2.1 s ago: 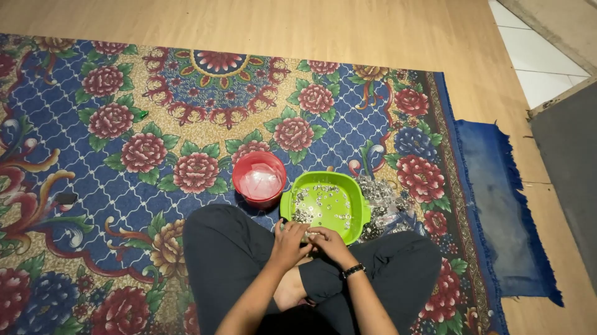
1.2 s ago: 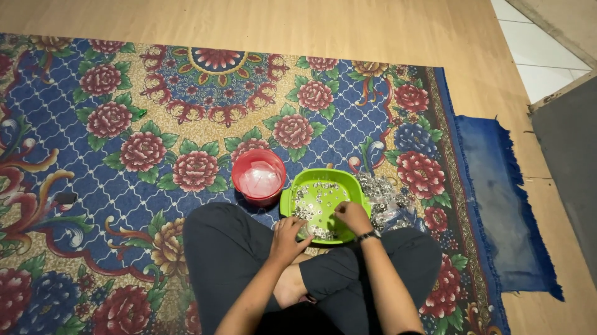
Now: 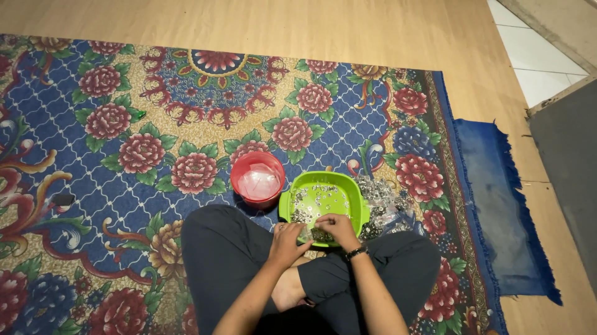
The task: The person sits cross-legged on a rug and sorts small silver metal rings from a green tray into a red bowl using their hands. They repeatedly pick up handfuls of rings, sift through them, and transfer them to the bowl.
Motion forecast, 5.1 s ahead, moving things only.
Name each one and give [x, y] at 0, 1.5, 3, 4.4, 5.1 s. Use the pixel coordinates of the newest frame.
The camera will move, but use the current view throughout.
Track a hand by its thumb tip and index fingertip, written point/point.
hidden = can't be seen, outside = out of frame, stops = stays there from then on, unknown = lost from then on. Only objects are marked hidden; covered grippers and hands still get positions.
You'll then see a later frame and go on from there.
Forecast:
right hand: [317, 226]/[316, 220] [329, 235]/[330, 234] [323, 224]/[322, 224] [308, 227]/[309, 224] [317, 237]/[319, 232]

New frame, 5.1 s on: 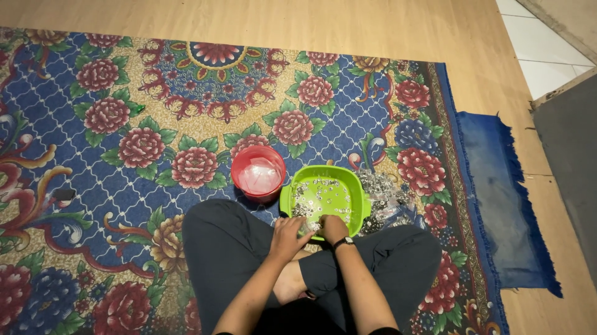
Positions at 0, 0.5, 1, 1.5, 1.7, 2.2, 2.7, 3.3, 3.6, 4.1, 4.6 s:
right hand: [318, 230]/[320, 225] [318, 229]/[321, 229] [314, 223]/[314, 220] [310, 223]/[308, 219] [308, 224]/[306, 223] [315, 232]/[317, 228] [317, 232]/[319, 232] [313, 217]/[311, 216] [308, 223]/[306, 220] [318, 229]/[321, 224] [319, 231]/[319, 229]

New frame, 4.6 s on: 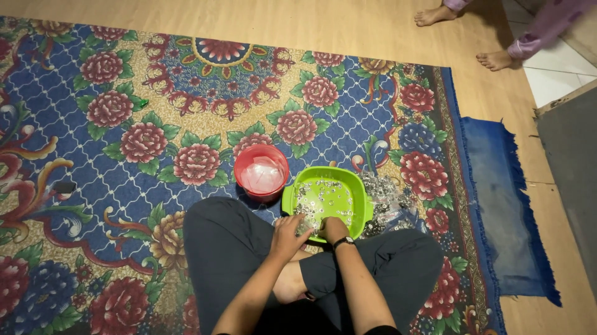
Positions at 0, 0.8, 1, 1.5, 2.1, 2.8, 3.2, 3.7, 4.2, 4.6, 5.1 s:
right hand: [320, 232]/[320, 230] [312, 221]/[310, 218] [317, 214]/[315, 213] [311, 233]/[314, 228] [317, 221]/[315, 221] [307, 221]/[307, 218] [317, 217]/[313, 217] [316, 229]/[315, 232] [320, 217]/[323, 224] [315, 225]/[314, 229] [329, 220]/[329, 220]

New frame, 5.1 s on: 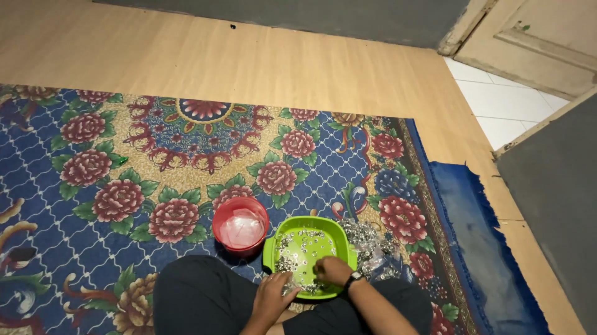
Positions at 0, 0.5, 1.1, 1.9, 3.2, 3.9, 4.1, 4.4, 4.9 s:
small clear plastic bag: [289, 286] [291, 285] [293, 285] [292, 284] [297, 269] stops
left hand: [300, 288]/[293, 273] [300, 287]/[294, 272] [301, 288]/[294, 272] [302, 286]/[296, 270] [302, 275]/[296, 260] stops
right hand: [316, 275]/[316, 275] [316, 287]/[315, 288] [316, 290]/[319, 288] [315, 291]/[315, 290] [313, 263]/[308, 262] [311, 284]/[309, 276] [311, 289]/[308, 289] [312, 289]/[315, 293] [309, 264]/[308, 267]

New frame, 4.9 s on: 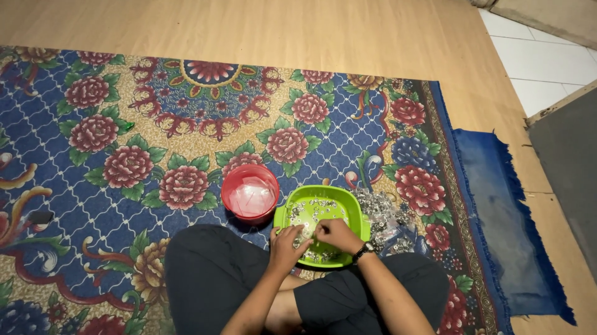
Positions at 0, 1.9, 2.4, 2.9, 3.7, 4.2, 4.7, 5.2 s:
right hand: [319, 232]/[318, 235] [488, 158]/[488, 144] unknown

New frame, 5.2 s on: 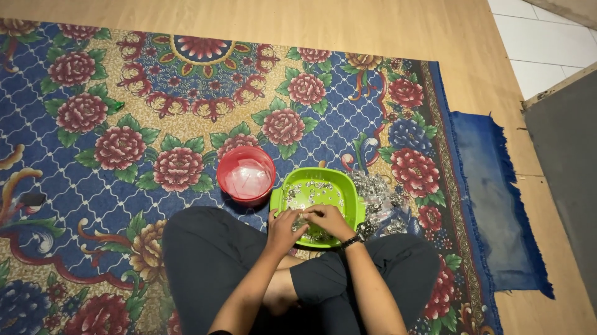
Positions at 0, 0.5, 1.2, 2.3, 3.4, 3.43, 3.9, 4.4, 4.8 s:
right hand: [306, 217]/[302, 214] [328, 228]/[329, 227] [325, 229]/[326, 231] [309, 208]/[305, 207] [310, 223]/[311, 225] [312, 221]/[311, 222] [305, 214]/[304, 212] [312, 234]/[313, 231] [311, 237]/[317, 232]

